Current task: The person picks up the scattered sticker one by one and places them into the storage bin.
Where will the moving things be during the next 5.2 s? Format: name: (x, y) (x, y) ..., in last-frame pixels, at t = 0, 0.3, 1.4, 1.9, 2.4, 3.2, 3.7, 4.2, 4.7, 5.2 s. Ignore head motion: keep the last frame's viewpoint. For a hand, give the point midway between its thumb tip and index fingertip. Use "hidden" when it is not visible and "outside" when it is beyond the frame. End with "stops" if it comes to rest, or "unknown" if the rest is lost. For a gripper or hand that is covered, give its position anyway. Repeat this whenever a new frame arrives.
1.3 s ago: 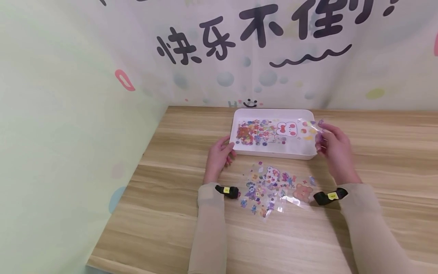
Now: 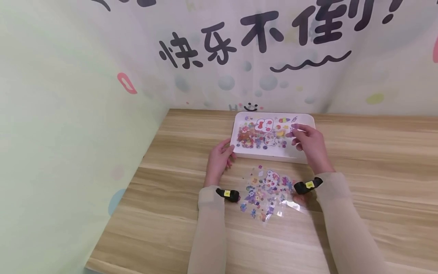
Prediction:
clear sticker sheet with red-bow bunny: (268, 126) (266, 127) (263, 134) stops
right hand: (292, 127) (289, 129) (283, 133) (284, 136) (287, 136) (287, 137) (284, 134) (288, 135) (288, 154) (297, 172)

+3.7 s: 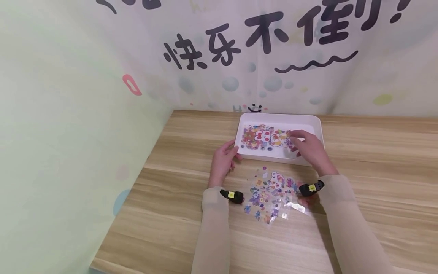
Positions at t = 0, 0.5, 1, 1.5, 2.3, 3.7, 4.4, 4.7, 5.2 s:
clear sticker sheet with white and orange bears: (289, 188) (289, 188) (289, 188) (289, 188) (290, 189) (291, 187) (298, 180) (306, 176) (320, 171)
right hand: (289, 136) (293, 136) (292, 156) (303, 174) (305, 193) (306, 178) (318, 168) (326, 161) (342, 154)

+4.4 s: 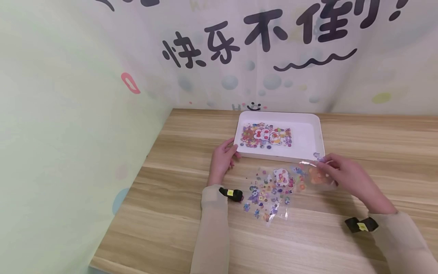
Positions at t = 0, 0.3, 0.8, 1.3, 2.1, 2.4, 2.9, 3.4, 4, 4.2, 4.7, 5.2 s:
clear sticker sheet with white and orange bears: (297, 178) (305, 174) (319, 169) (333, 160) (328, 152) (324, 145) (306, 131) (285, 129) (273, 126) (272, 128) (268, 133) (268, 134)
right hand: (317, 166) (325, 159) (341, 152) (359, 147) (358, 146) (352, 143) (331, 134) (309, 130) (296, 127) (294, 129) (291, 132) (289, 133)

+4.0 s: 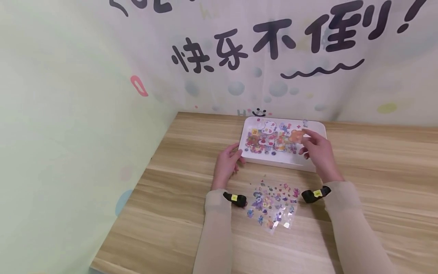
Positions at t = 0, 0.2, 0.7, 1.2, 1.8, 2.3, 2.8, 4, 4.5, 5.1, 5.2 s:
clear sticker sheet with white and orange bears: (279, 132) (278, 134) (274, 139) stops
right hand: (302, 134) (300, 135) (296, 138) (294, 139) (294, 142) (296, 143) (296, 144) (297, 137) (306, 143) (302, 167) (299, 173)

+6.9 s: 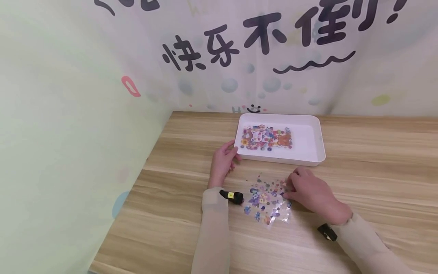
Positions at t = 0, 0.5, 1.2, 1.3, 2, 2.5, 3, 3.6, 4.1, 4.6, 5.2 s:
clear sticker sheet with tiny colorful shapes: (275, 194) (277, 190) (282, 190) (285, 189) (305, 174) (316, 154) (313, 147) (301, 136) (296, 133) (279, 134) (266, 132)
right hand: (287, 192) (288, 186) (292, 181) (295, 178) (320, 163) (332, 153) (333, 150) (317, 143) (312, 139) (292, 136) (279, 133)

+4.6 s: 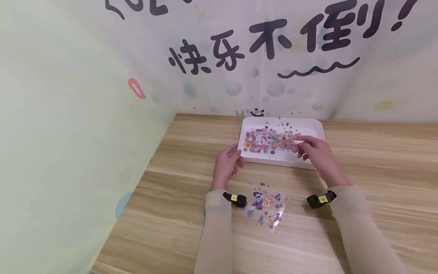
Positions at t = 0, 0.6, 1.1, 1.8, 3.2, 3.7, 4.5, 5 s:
clear sticker sheet with tiny colorful shapes: (283, 137) (270, 135) (265, 138) (264, 140) stops
right hand: (296, 140) (283, 136) (278, 138) (276, 143) (273, 150) (272, 149) (286, 152) (286, 162)

